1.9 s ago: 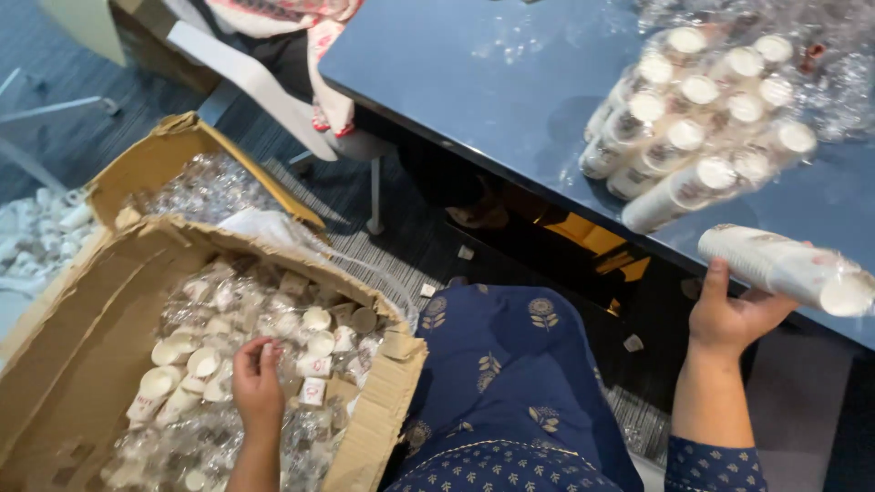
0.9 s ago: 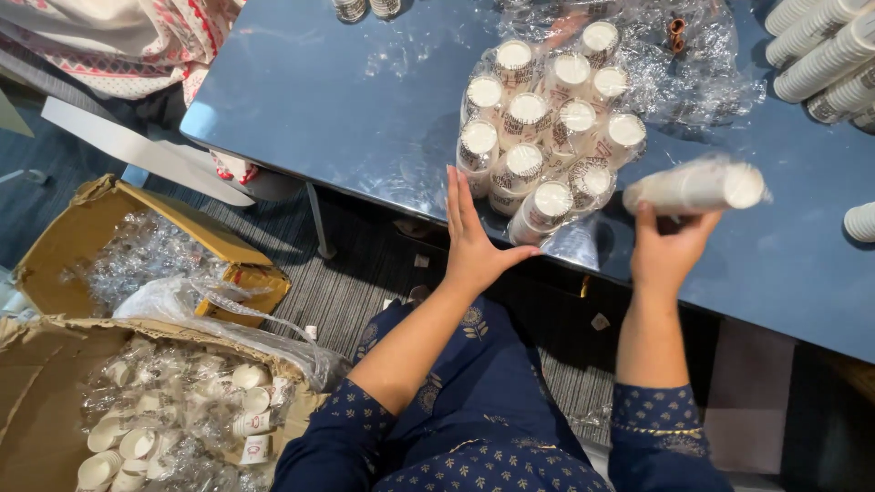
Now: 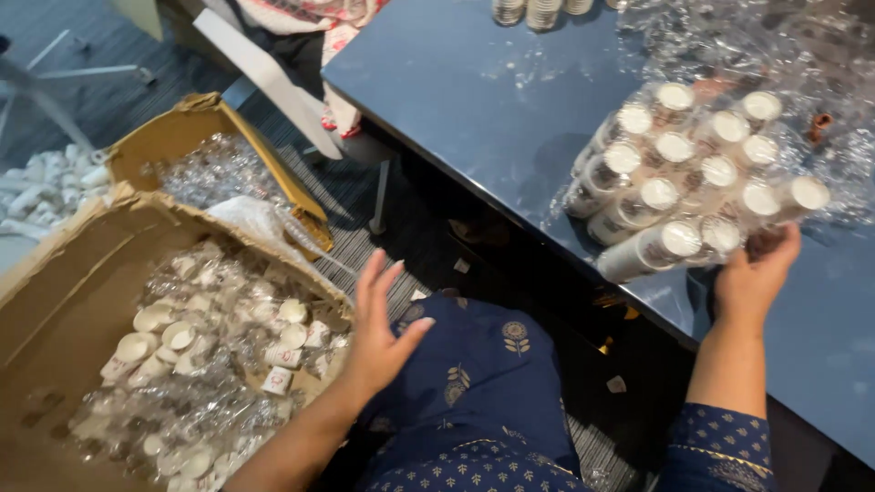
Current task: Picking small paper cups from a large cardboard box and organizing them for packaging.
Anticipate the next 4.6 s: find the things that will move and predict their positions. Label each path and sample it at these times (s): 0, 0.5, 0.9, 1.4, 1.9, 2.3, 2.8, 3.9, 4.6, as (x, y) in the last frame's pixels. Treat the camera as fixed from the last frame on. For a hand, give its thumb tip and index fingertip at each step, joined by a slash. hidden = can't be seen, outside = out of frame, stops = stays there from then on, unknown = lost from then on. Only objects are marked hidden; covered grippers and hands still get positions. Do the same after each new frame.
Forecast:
short stack of nested paper cups: hidden hidden hidden hidden hidden hidden (171, 384) (188, 372) (199, 363)
crumpled clear plastic wrappers: (198, 403) (198, 403) (156, 403) (153, 397) (195, 375) (147, 371) (112, 398) stops
small white paper cup: hidden hidden hidden hidden hidden hidden (306, 337) (237, 313) hidden
left hand: (426, 321)/(395, 265) (219, 398)/(184, 373) (236, 400)/(212, 374) (220, 409)/(198, 385) (239, 415)/(232, 393) (162, 383)/(99, 373) (179, 382)/(167, 374) (211, 378)/(169, 356) (212, 365)/(194, 351)

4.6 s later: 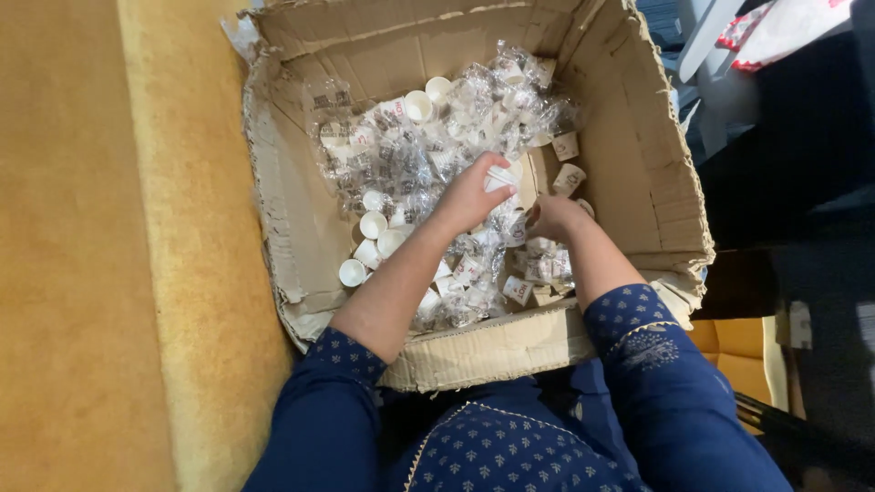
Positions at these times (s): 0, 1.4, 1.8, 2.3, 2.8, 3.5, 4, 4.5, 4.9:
short stack of nested paper cups: (499, 179) (507, 188) (502, 200) (495, 183) (499, 184) (504, 184) (504, 188) (535, 167) (596, 152)
small white paper cup: (569, 179) (566, 174) (540, 171) hidden hidden hidden hidden hidden hidden
small white paper cup: hidden hidden hidden (520, 238) (522, 218) hidden hidden hidden hidden
small white paper cup: (565, 145) (565, 145) (565, 145) (565, 145) (565, 145) (564, 139) (528, 162) hidden hidden
left hand: (511, 190)/(501, 166) (513, 206)/(511, 167) (506, 219)/(504, 165) (507, 199)/(496, 167) (505, 204)/(500, 165) (513, 201)/(509, 167) (512, 213)/(489, 148) (537, 209)/(485, 131) (551, 292)/(569, 286)
right hand: (525, 219)/(535, 207) (555, 162)/(552, 161) (546, 181)/(546, 178) (527, 172)/(523, 176) (529, 218)/(522, 204) (564, 148)/(556, 152) (541, 163)/(542, 146) (525, 186)/(540, 139) (578, 163)/(618, 121)

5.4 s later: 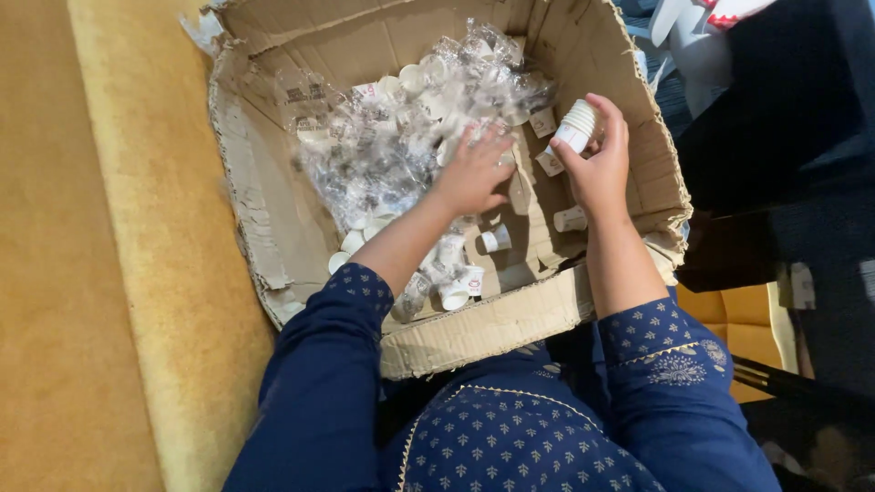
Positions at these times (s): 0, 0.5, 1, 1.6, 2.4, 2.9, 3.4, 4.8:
short stack of nested paper cups: (574, 130) (545, 168) (529, 172) (602, 134) (603, 141) (500, 193) (514, 187) (481, 147)
crumpled clear plastic wrappers: (403, 144) (375, 147) stops
small white paper cup: hidden (512, 158) (497, 132) hidden hidden hidden hidden hidden
small white paper cup: (543, 123) (543, 123) (543, 123) (548, 157) hidden hidden hidden hidden
small white paper cup: (570, 219) (570, 219) (570, 219) (570, 219) (568, 172) (484, 170) hidden hidden
left hand: (500, 205)/(509, 175) (517, 164)/(512, 138) (506, 130)/(502, 107) (544, 170)/(548, 161) (566, 169)/(559, 170) (486, 182)/(479, 176) (439, 163)/(435, 144) (471, 133)/(468, 127)
right hand: (553, 143)/(589, 98) (539, 188)/(543, 138) (521, 194)/(546, 128) (573, 153)/(622, 112) (580, 159)/(628, 109) (504, 224)/(500, 154) (512, 217)/(510, 160) (477, 177)/(483, 114)

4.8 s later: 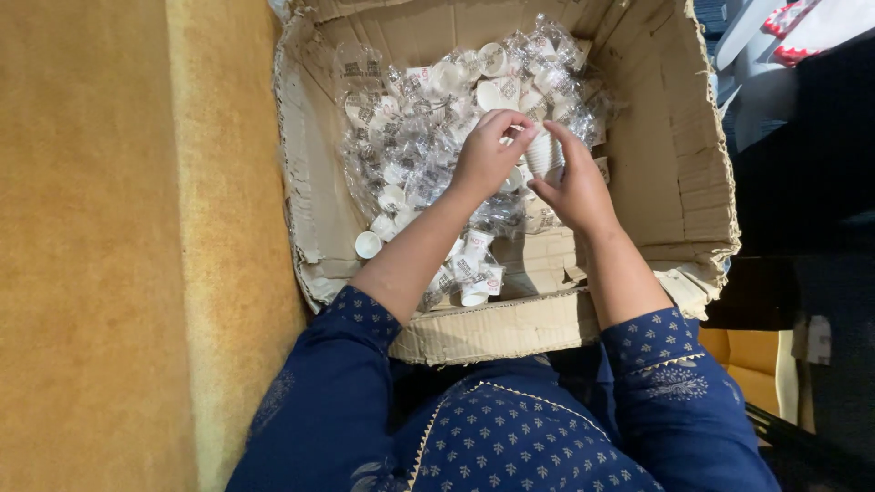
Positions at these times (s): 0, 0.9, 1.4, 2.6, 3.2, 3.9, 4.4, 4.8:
short stack of nested paper cups: (543, 154) (554, 163) (562, 157) (550, 179) (592, 150) (528, 161) (543, 152) (554, 155)
crumpled clear plastic wrappers: (424, 134) (424, 134) (424, 134) (444, 157) (511, 141) stops
small white paper cup: hidden hidden hidden hidden (399, 90) (504, 106) hidden hidden
left hand: (536, 139)/(532, 132) (515, 144)/(509, 138) (541, 142)/(541, 137) (423, 126)/(377, 110) (411, 107)/(403, 88) (508, 109)/(487, 77) (511, 134)/(508, 127) (547, 136)/(566, 113)
right hand: (532, 184)/(552, 122) (539, 187)/(561, 129) (546, 183)/(575, 125) (544, 206)/(557, 146) (577, 167)/(616, 117) (522, 192)/(563, 114) (531, 188)/(555, 116) (536, 184)/(565, 116)

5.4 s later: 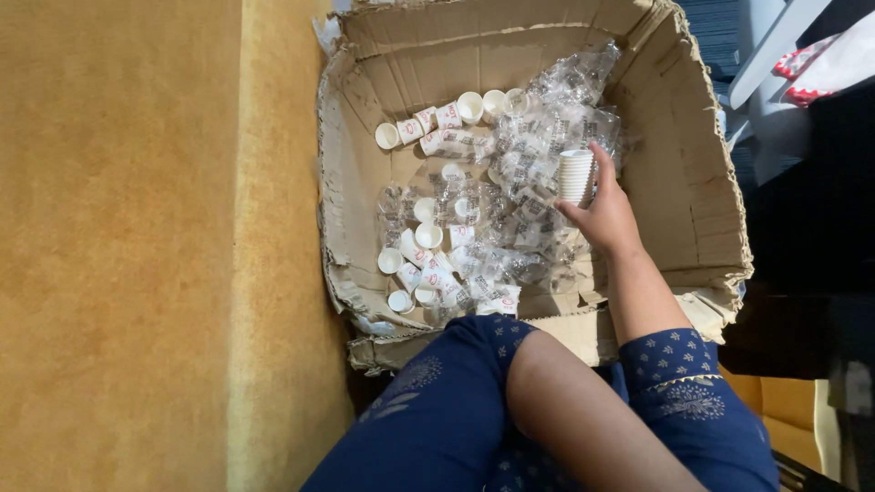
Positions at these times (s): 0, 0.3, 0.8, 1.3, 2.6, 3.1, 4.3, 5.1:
short stack of nested paper cups: (576, 178) (576, 178) (573, 180) (563, 184) (541, 205) (547, 204) (535, 210) (543, 219)
left hand: (814, 447)/(844, 451) (807, 466)/(833, 464) (689, 370)/(700, 351) (435, 211)/(437, 212) (470, 221)/(466, 198) (475, 210)/(469, 185) (516, 189)/(501, 189) (438, 208)/(433, 200)
right hand: (557, 207)/(597, 143) (558, 206)/(598, 143) (555, 207)/(592, 147) (547, 211)/(581, 150) (536, 239)/(553, 172) (542, 236)/(559, 170) (532, 250)/(544, 180) (534, 255)/(548, 180)

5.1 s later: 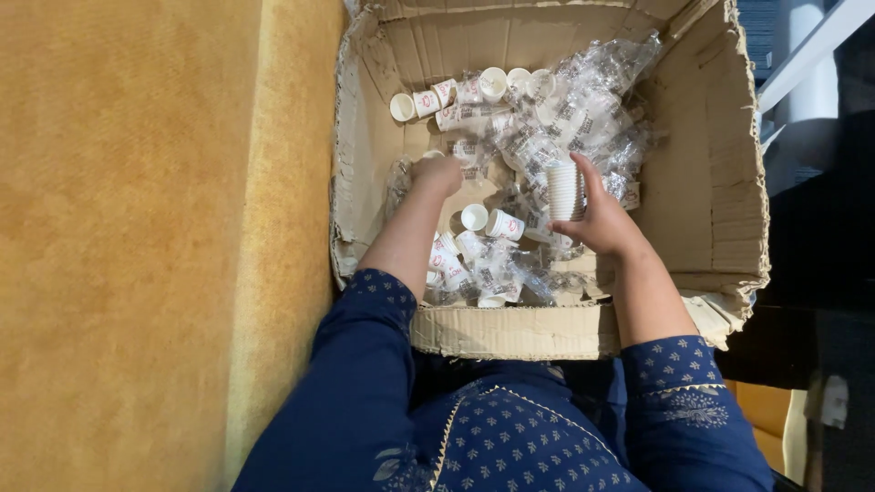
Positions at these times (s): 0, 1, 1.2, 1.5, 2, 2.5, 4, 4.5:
small white paper cup: (432, 160) (522, 147) (547, 168) hidden hidden hidden hidden hidden
small white paper cup: (474, 216) (474, 216) (474, 216) (474, 216) (474, 216) (474, 216) (474, 216) (483, 190)
left hand: (453, 172)/(448, 163) (535, 137)/(524, 123) (556, 158)/(549, 150) (555, 154)/(552, 158) (490, 179)/(495, 168) (484, 186)/(482, 185) (519, 182)/(515, 171) (487, 179)/(493, 167)

